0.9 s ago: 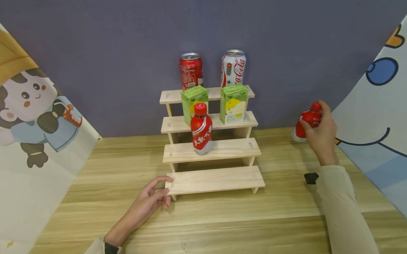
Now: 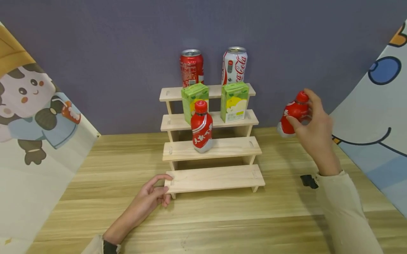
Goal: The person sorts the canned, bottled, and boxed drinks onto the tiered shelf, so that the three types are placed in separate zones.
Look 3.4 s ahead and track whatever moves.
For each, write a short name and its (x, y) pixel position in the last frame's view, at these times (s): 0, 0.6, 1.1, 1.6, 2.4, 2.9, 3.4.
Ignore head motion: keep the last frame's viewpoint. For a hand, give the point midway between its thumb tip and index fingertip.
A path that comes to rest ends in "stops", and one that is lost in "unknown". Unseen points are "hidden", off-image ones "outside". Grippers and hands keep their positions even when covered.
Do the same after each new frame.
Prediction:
small red and white drink bottle: (293, 116) (281, 116) (279, 116) (274, 118) (247, 127) (239, 129) hidden
right hand: (299, 104) (287, 106) (286, 105) (281, 107) (251, 119) (243, 120) unknown

